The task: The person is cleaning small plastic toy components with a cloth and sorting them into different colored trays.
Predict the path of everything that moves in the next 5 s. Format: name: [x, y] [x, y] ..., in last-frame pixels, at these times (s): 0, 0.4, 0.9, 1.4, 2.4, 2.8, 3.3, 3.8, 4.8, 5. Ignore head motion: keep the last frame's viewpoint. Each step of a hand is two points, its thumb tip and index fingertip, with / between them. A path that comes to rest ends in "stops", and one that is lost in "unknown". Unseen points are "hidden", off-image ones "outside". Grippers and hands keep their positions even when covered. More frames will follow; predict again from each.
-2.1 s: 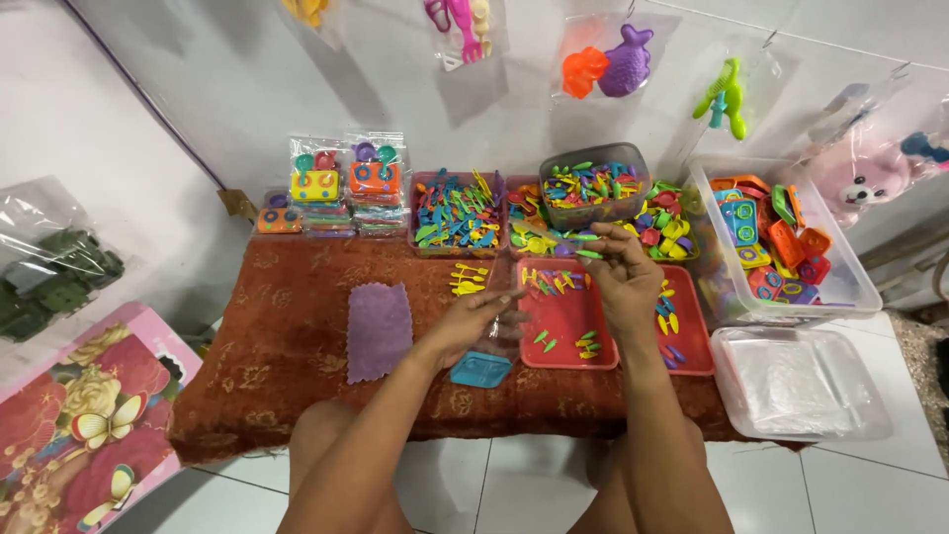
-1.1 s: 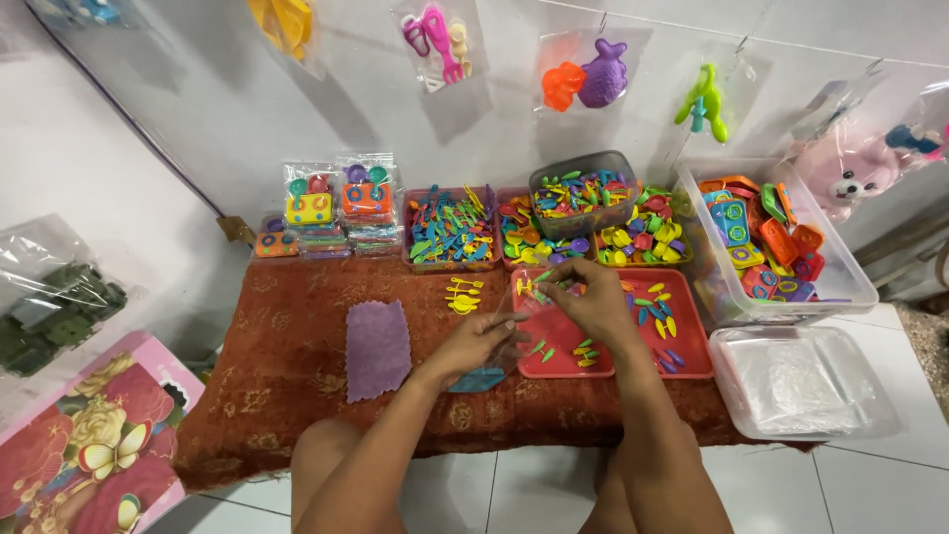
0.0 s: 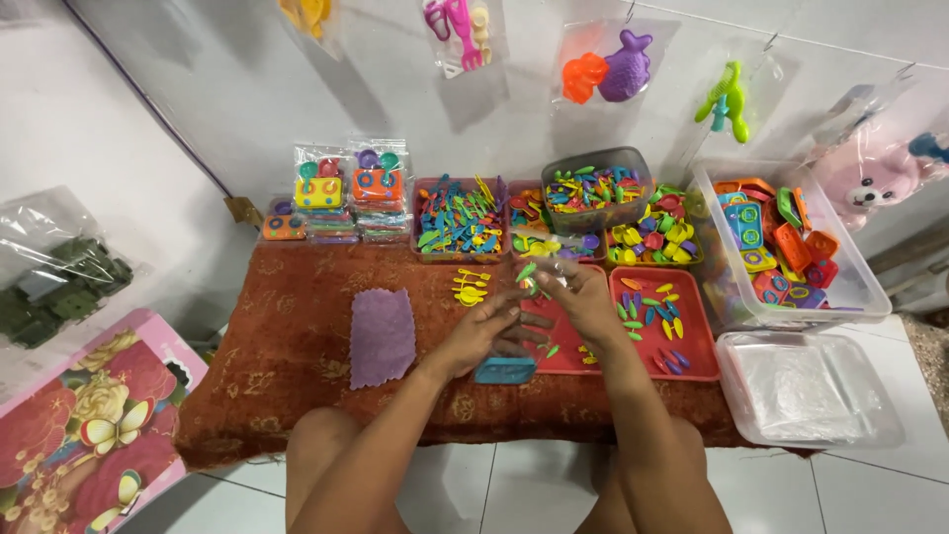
clear plastic bag: [531, 294] [545, 281] [555, 282] [550, 268] [543, 259] [540, 262] [537, 257] [538, 255] [526, 259] [510, 278]
blue toy stove: [504, 369] [518, 344] [522, 352] [528, 339] [525, 327] [525, 325] [521, 327] [519, 321] [512, 316] [503, 332]
pair of green toy vegetables: [526, 274] [551, 265] [559, 269] [551, 279] [527, 290] [525, 285] [516, 295] [522, 294] [515, 317] [504, 333]
left hand: [518, 311]/[531, 293] [529, 340]/[534, 318] [526, 332]/[532, 326] [528, 330]/[531, 313] [519, 313]/[524, 303] [516, 302]/[529, 291] [513, 300]/[530, 293] [508, 298]/[516, 294] [511, 311]/[509, 281] [496, 286]/[499, 274]
right hand: [541, 279]/[543, 259] [565, 254]/[556, 248] [576, 253]/[565, 240] [562, 260]/[556, 244] [543, 276]/[540, 264] [533, 287]/[539, 273] [533, 290]/[538, 276] [530, 284]/[535, 270] [526, 279]/[527, 267] [513, 290]/[515, 270]

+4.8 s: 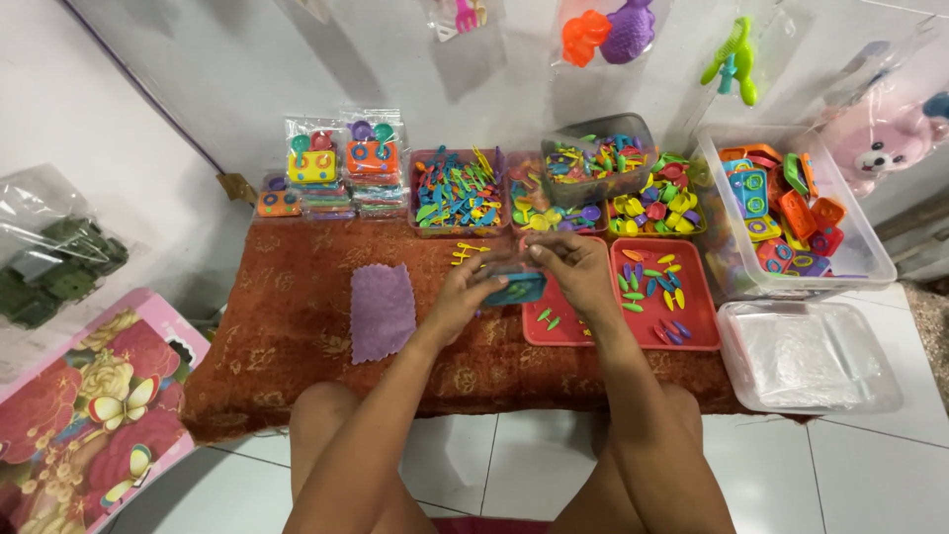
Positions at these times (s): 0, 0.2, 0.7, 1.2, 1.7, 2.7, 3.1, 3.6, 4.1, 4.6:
clear plastic bag: [528, 230] [511, 250] [428, 203] [429, 206] [445, 221] [529, 269] [525, 267] [529, 264] [512, 270] [512, 252]
blue toy stove: [513, 288] [504, 304] [435, 276] [433, 277] [440, 286] [495, 332] [496, 334] [503, 332] [505, 322] [499, 305]
pair of green toy vegetables: [516, 289] [506, 305] [434, 278] [433, 278] [440, 288] [495, 333] [496, 337] [501, 335] [505, 322] hidden
pair of purple toy vegetables: hidden hidden [465, 310] [457, 333] [477, 294] [587, 218] [558, 231] [538, 276] [522, 266] [513, 266]
left hand: [512, 282]/[511, 253] [497, 258]/[501, 246] [410, 225]/[420, 215] [409, 223]/[421, 216] [428, 232]/[437, 225] [518, 289]/[524, 284] [515, 290]/[524, 283] [517, 289]/[527, 269] [495, 267]/[498, 246] [509, 279]/[503, 250]
right hand: [527, 251]/[528, 238] [514, 262]/[517, 242] [478, 319]/[465, 304] [471, 336]/[463, 329] [483, 295]/[477, 284] [590, 228]/[588, 219] [563, 244]/[572, 229] [561, 239]/[576, 203] [530, 285]/[542, 231] [533, 257]/[551, 201]

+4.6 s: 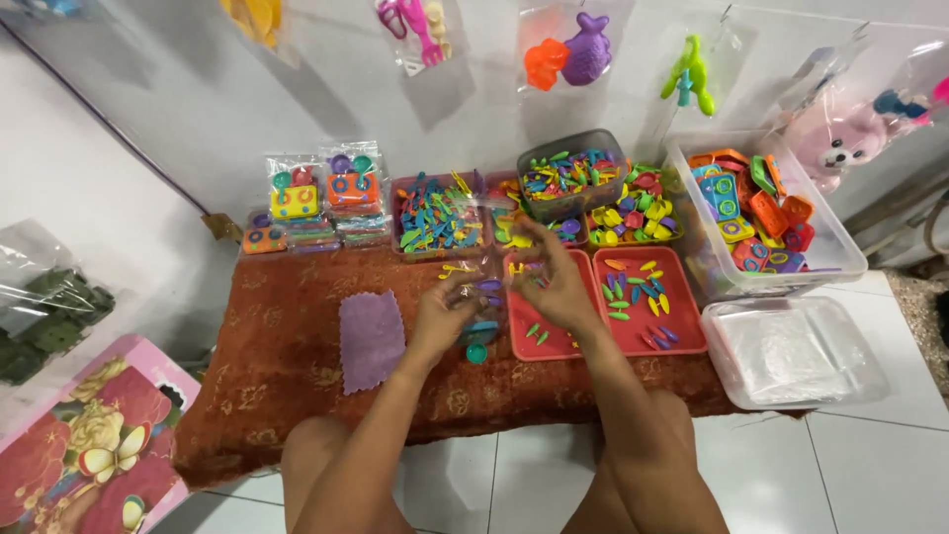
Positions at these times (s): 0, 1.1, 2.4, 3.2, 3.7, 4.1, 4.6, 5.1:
clear plastic bag: [486, 279] [488, 312] [487, 310] [481, 309] [484, 294] [483, 285] [494, 290] [489, 304]
blue toy stove: [479, 331] hidden hidden hidden hidden hidden hidden [475, 365]
pair of purple toy vegetables: [489, 292] [488, 316] [476, 315] [471, 312] [490, 281] [507, 255] [526, 258] [498, 287]
left hand: [487, 304]/[479, 277] [478, 323]/[485, 301] [470, 324]/[471, 310] [469, 327]/[470, 311] [468, 323]/[468, 313] [470, 322]/[473, 309] [480, 332]/[482, 325] [498, 336]/[503, 319]
right hand: [506, 282]/[518, 228] [495, 321]/[488, 304] [492, 332]/[477, 315] [476, 334]/[475, 321] [498, 310]/[486, 287] [534, 277]/[518, 251] [524, 274]/[525, 267] [522, 275]/[516, 242]

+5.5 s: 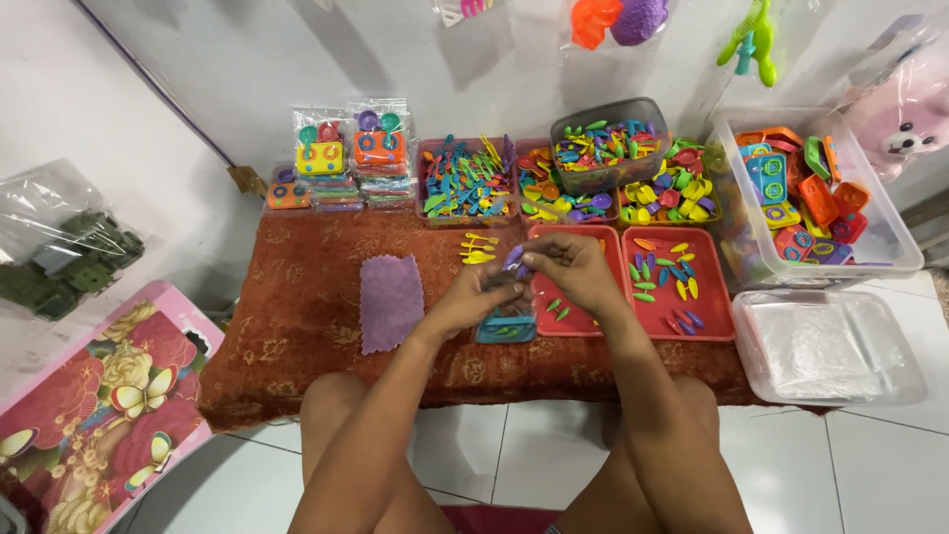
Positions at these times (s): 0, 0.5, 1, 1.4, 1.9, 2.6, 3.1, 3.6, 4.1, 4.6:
clear plastic bag: [513, 274] [539, 242] [534, 236] [541, 219] [546, 229] [522, 209] [524, 205] [518, 210] [521, 218] [524, 223]
blue toy stove: [506, 328] [520, 308] [518, 304] [521, 293] [524, 292] [523, 284] [526, 276] stops
pair of green toy vegetables: [507, 331] [521, 310] [520, 306] [523, 295] [530, 294] [525, 286] stops
pair of purple toy vegetables: [516, 261] [538, 236] [531, 257] [531, 243] [534, 254] [526, 250] [527, 241] [521, 247] [525, 251] [521, 261]
left hand: [524, 294]/[528, 273] [523, 296]/[531, 281] [519, 290]/[527, 276] [520, 284]/[525, 268] [517, 296]/[523, 266] [505, 269]/[513, 258] [512, 257]/[520, 243] [507, 258]/[517, 245] [509, 285]/[515, 250] [510, 285]/[517, 244]
right hand: [526, 261]/[526, 241] [553, 235]/[554, 214] [541, 241]/[541, 226] [542, 242]/[541, 230] [546, 238]/[545, 225] [538, 251]/[541, 234] [542, 239]/[546, 232] [528, 243]/[537, 231] [539, 245]/[546, 233] [532, 253]/[537, 242]

